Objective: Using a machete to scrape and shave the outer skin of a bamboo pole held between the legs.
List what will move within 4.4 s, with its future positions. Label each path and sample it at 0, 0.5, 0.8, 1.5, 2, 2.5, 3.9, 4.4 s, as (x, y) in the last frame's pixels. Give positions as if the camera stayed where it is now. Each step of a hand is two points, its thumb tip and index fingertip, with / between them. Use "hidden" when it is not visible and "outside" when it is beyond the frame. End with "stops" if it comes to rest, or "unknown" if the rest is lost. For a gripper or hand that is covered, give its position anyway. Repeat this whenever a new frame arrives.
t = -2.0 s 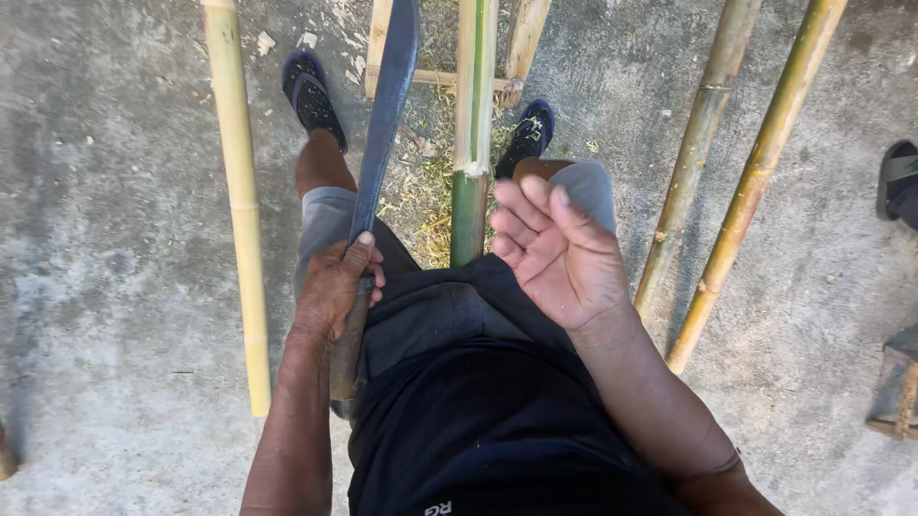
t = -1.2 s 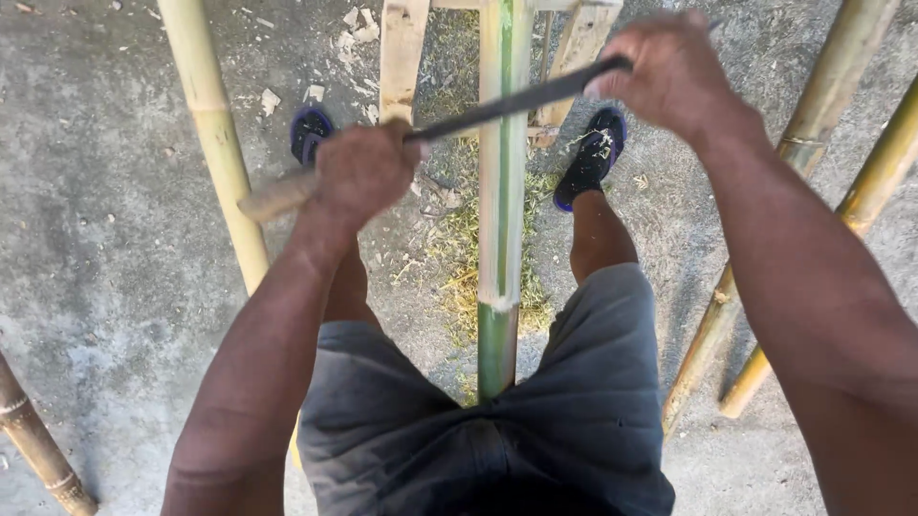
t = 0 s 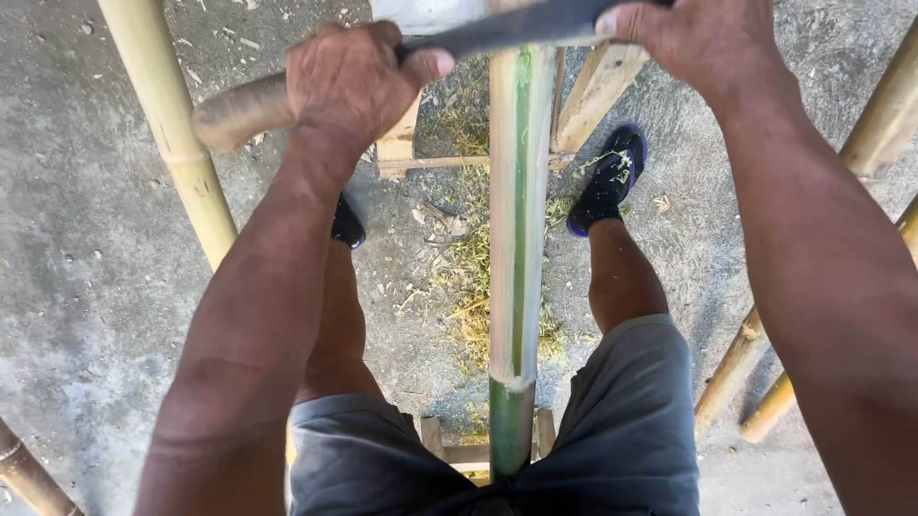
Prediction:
machete with wooden handle: (462, 42) (448, 34) (455, 38) (451, 38) (448, 39) (448, 51) (472, 76) (463, 75)
left hand: (447, 59)/(383, 70) (448, 64)/(388, 63) (446, 74)/(389, 65) (439, 78)/(395, 85) (433, 91)/(401, 95) (427, 106)/(400, 124) (428, 117)/(383, 129) (458, 79)/(388, 90)
right hand: (599, 29)/outside (613, 39)/(650, 3) (613, 41)/(646, 1) (596, 22)/outside (594, 22)/outside (570, 14)/(594, 4) (586, 57)/(615, 37) (579, 79)/(610, 45)

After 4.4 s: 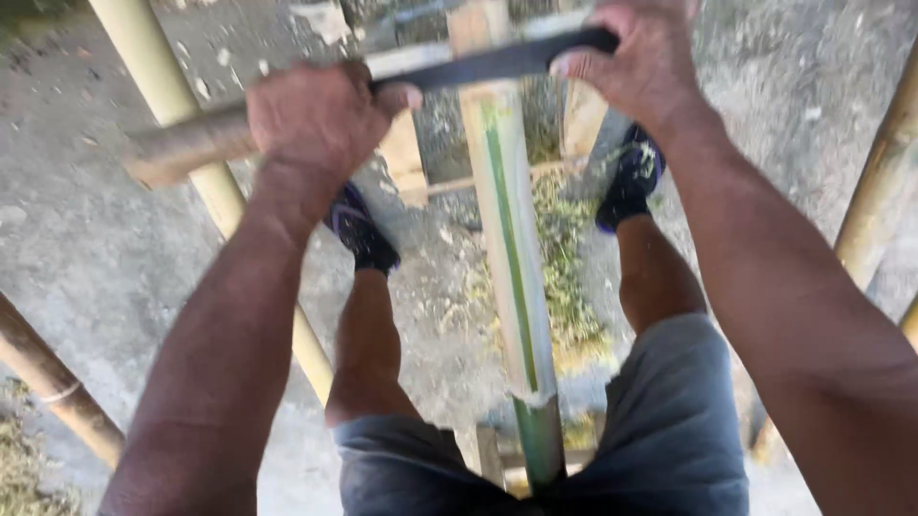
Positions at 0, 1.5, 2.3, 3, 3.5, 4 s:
machete with wooden handle: (423, 80) (441, 124) (474, 425) (452, 299) (383, 94) (407, 155)
left hand: (415, 87)/(350, 106) (416, 152)/(369, 158) (458, 442)/(417, 430) (430, 320)/(390, 322) (382, 108)/(353, 96) (389, 182)/(351, 188)
right hand: (547, 67)/(577, 26) (573, 107)/(599, 83) (572, 421)/(599, 396) (550, 295)/(581, 261) unknown

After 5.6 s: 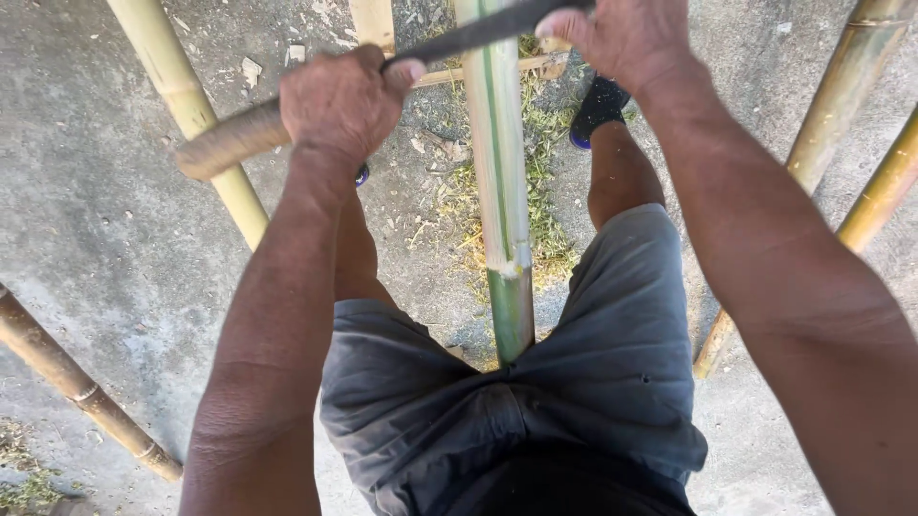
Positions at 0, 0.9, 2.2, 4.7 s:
machete with wooden handle: (430, 52) (457, 182) (210, 24) (420, 70)
left hand: (420, 66)/(369, 88) (445, 196)/(405, 206) outside (398, 87)/(360, 101)
right hand: (537, 25)/(570, 6) (548, 179)/(582, 151) outside (523, 56)/(559, 16)

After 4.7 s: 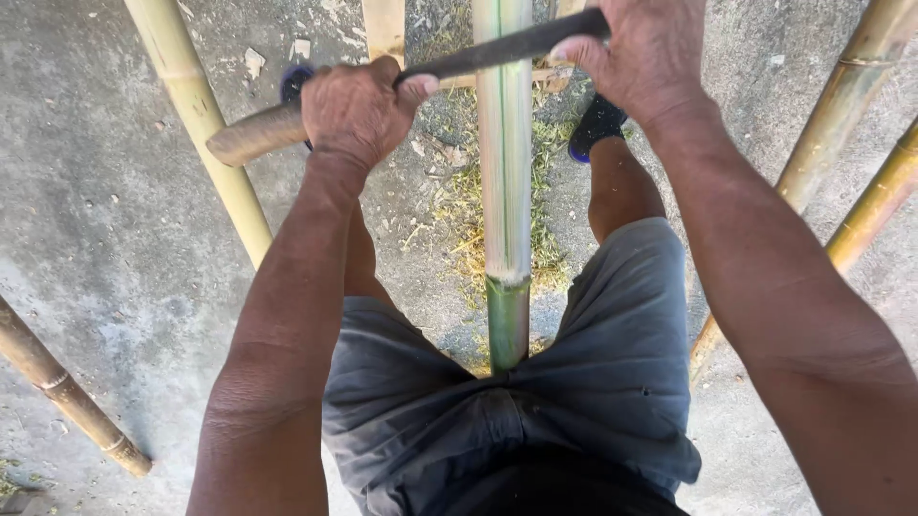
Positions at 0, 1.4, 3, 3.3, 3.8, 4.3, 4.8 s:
machete with wooden handle: (452, 64) (462, 127) (463, 84) (446, 232) (453, 57) (468, 22) (465, 238)
left hand: (430, 80)/(389, 91) (441, 140)/(401, 156) (445, 106)/(412, 113) (433, 243)/(404, 246) (433, 78)/(402, 87) (457, 32)/(414, 42) (457, 239)/(424, 249)
right hand: (555, 58)/(592, 22) (560, 121)/(597, 99) (566, 68)/(605, 34) (520, 243)/(562, 212) (579, 65)/(620, 20) unknown

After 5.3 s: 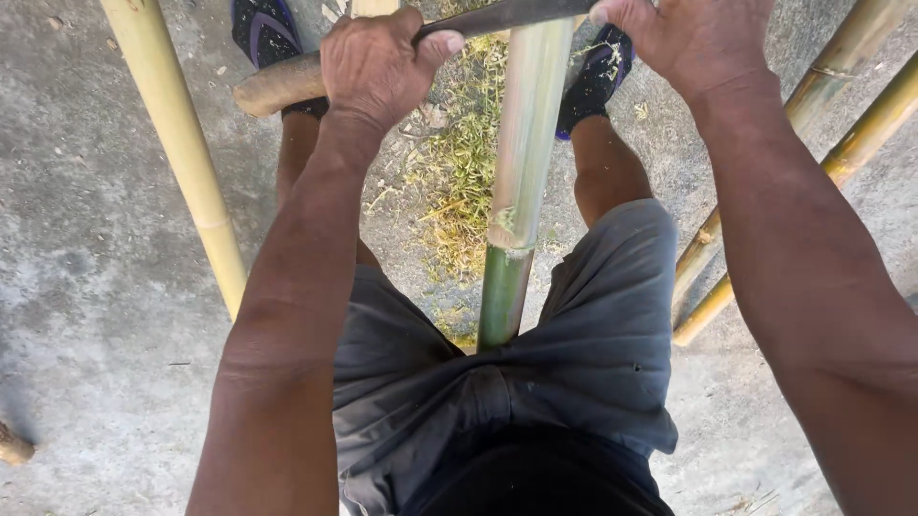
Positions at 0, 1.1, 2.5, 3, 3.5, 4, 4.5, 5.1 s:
machete with wooden handle: (473, 23) (458, 174) (434, 222) (432, 201) (448, 226) (448, 240) (397, 308) (418, 406)
left hand: (459, 50)/(412, 64) (441, 190)/(401, 193) (416, 233)/(383, 231) (417, 228)/(383, 227) (432, 227)/(396, 225) (447, 244)/(400, 246) (395, 350)/(381, 357) (428, 436)/(422, 459)
right hand: (608, 37)/(643, 9) (552, 192)/(592, 172) (516, 229)/(548, 202) (523, 206)/(547, 185) (666, 166)/(721, 122) (666, 232)/(702, 208) (575, 275)/(589, 242) (585, 272)/(589, 248)

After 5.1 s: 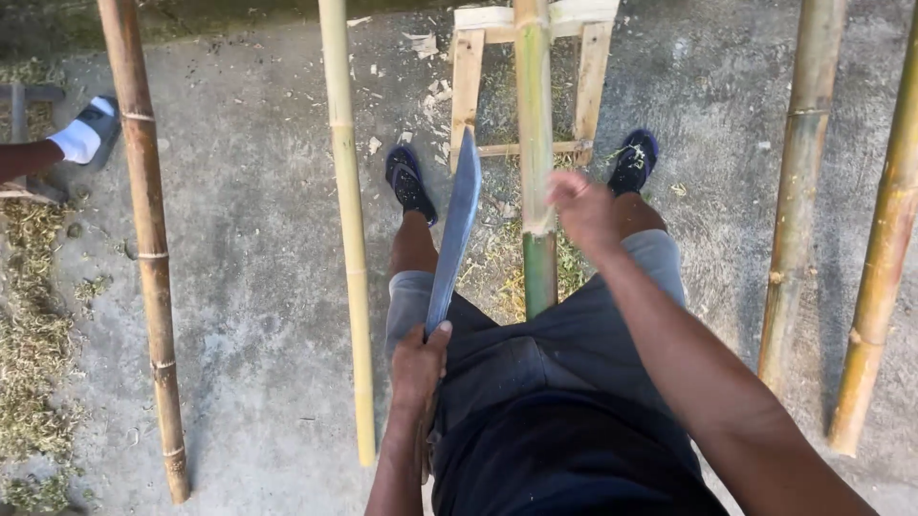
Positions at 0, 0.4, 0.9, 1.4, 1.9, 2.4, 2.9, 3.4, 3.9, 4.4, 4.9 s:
machete with wooden handle: (440, 298) (464, 288) (463, 287) (427, 278) (405, 212) (466, 107) (485, 67) (489, 36) (484, 44) (492, 27) (494, 40)
left hand: (448, 327)/(444, 351) (467, 309)/(461, 333) (471, 304)/(466, 326) (435, 293)/(433, 301) (423, 275)/(423, 280) (419, 145)/(405, 132) (443, 91)/(417, 92) (433, 46)/(417, 51) (430, 54)/(414, 53) (436, 57)/(419, 61) (438, 78)/(423, 79)
right hand: (548, 198)/(546, 183) (512, 160)/(512, 165) (481, 254)/(482, 260) (506, 229)/(539, 189) (487, 82)/(526, 68) outside/(567, 24) (598, 6)/(583, 28) outside/(585, 7) outside/(584, 5) outside outside

